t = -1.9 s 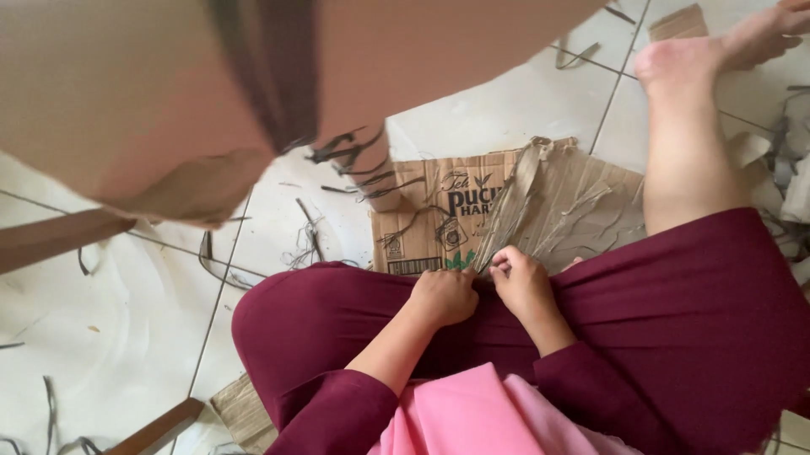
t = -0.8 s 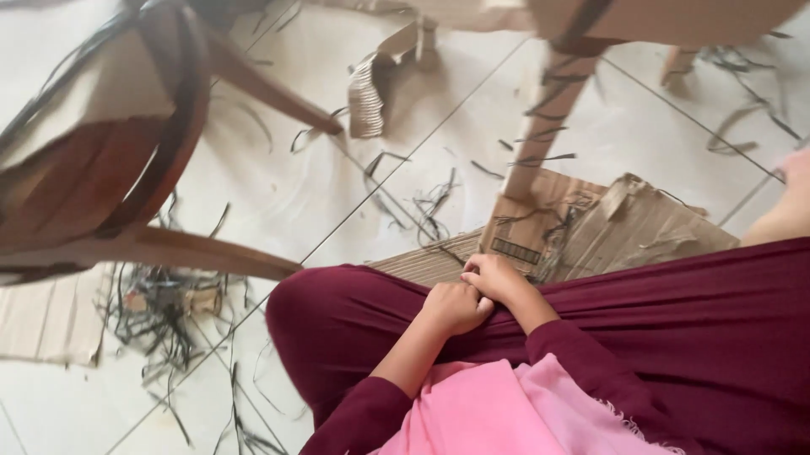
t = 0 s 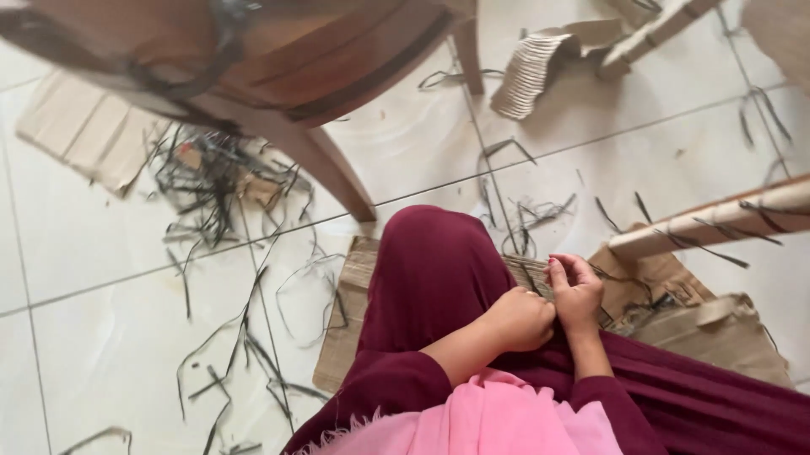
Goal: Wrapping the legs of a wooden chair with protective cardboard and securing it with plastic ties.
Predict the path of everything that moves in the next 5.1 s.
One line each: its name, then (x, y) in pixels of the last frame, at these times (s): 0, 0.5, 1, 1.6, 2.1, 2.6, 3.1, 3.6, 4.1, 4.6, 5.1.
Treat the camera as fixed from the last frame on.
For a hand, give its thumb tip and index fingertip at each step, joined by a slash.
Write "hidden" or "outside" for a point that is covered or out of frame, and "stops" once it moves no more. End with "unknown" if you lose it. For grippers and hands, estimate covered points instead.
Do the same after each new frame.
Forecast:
black plastic tie: hidden hidden hidden hidden (198, 222) (217, 204) (282, 202) (381, 235) (360, 254) (383, 247) (371, 254)
left hand: (549, 331)/(542, 317) (367, 312)/(378, 308) (328, 318)/(325, 306) (337, 319)/(333, 302) (333, 318)/(329, 306) (347, 326)/(342, 309) (343, 326)/(340, 310) (332, 322)/(330, 310) stops
right hand: (553, 263)/(549, 257) (458, 280)/(455, 276) (350, 279)/(346, 279) (281, 263)/(278, 259) (228, 217)/(221, 211) (223, 205)/(219, 200) (294, 190)/(290, 197) (397, 264)/(397, 240) (372, 279)/(368, 274) (354, 278)/(353, 266) (359, 285)/(353, 277)

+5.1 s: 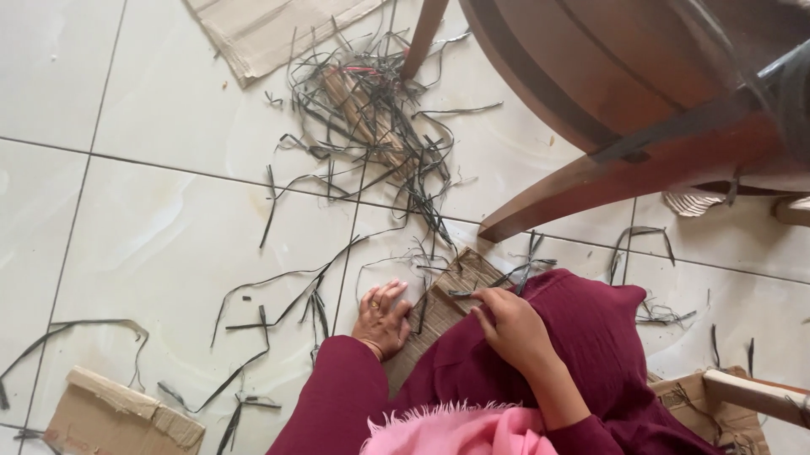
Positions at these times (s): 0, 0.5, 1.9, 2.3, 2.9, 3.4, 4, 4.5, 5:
black plastic tie: (496, 283) (489, 287) hidden (501, 263) stops
black plastic tie: hidden hidden (402, 221) (571, 291) outside outside (761, 400) (767, 395) (776, 413)
left hand: (405, 321)/(405, 311) (405, 322)/(408, 307) (409, 324)/(413, 302) (405, 323)/(411, 306) (455, 280)/(461, 276) (748, 367)/(776, 378) (773, 363)/(781, 356) (745, 382)/(746, 377) (787, 414)/(795, 423)
right hand: (476, 311)/(471, 299) (467, 314)/(466, 306) (410, 220)/(412, 219) (591, 323)/(593, 316) outside outside (760, 400)/(752, 406) (765, 428)/(751, 422) (756, 427)/(745, 421)

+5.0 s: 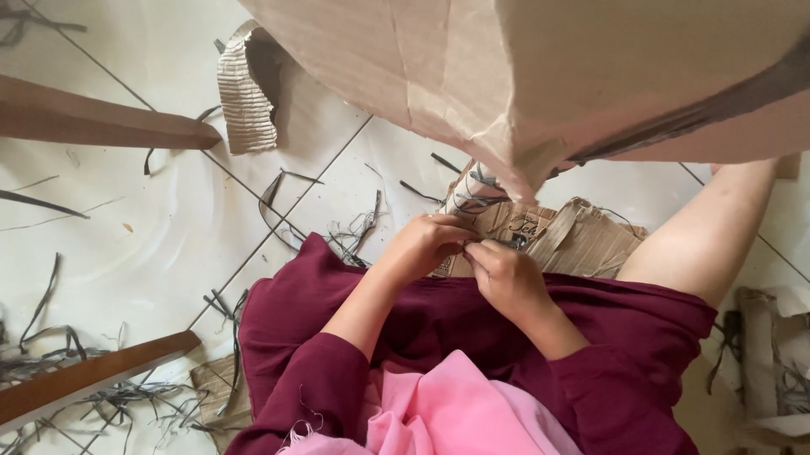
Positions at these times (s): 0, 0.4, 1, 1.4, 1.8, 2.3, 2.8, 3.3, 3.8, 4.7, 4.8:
black plastic tie: (471, 238) (467, 229) (461, 228) (454, 228) (439, 222) (448, 220) (441, 222) stops
left hand: (465, 240)/(477, 239) (458, 232)/(469, 233) (456, 238)/(459, 230) (454, 246)/(456, 237) (421, 206)/(426, 213) (416, 192)/(424, 201) (441, 214)/(442, 215) (437, 210)/(442, 208) (428, 227)/(442, 219) (442, 217)/(442, 218) (442, 220)/(444, 218)
right hand: (477, 259)/(472, 260) (469, 236)/(473, 225) (465, 232)/(465, 225) (463, 225)/(461, 234) (449, 237)/(444, 246) (470, 229)/(468, 242) (438, 242)/(436, 248) (458, 241)/(458, 249) (448, 245)/(448, 251) (446, 246)/(445, 257) (442, 245)/(441, 257)

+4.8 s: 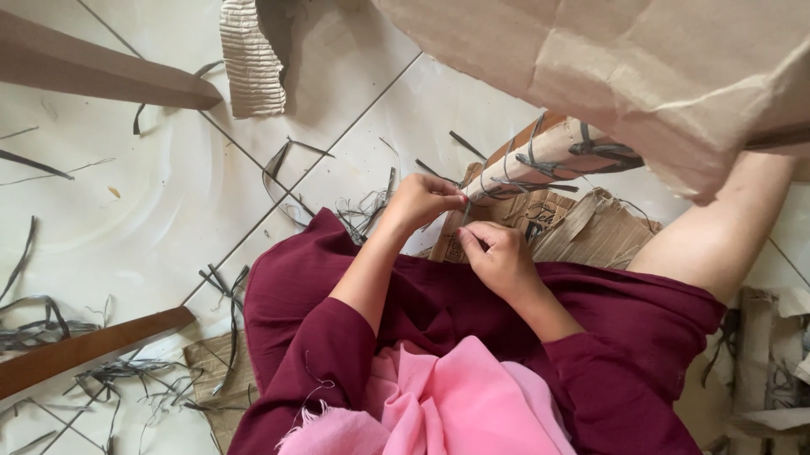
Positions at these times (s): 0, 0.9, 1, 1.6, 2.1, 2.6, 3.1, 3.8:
right hand: (463, 228)/(460, 241) (491, 208)/(491, 211) (486, 209)/(485, 209) (476, 214)/(473, 203) (463, 208)/(459, 206) (463, 211)/(463, 207) (468, 206)/(473, 205) (471, 210)/(480, 206)

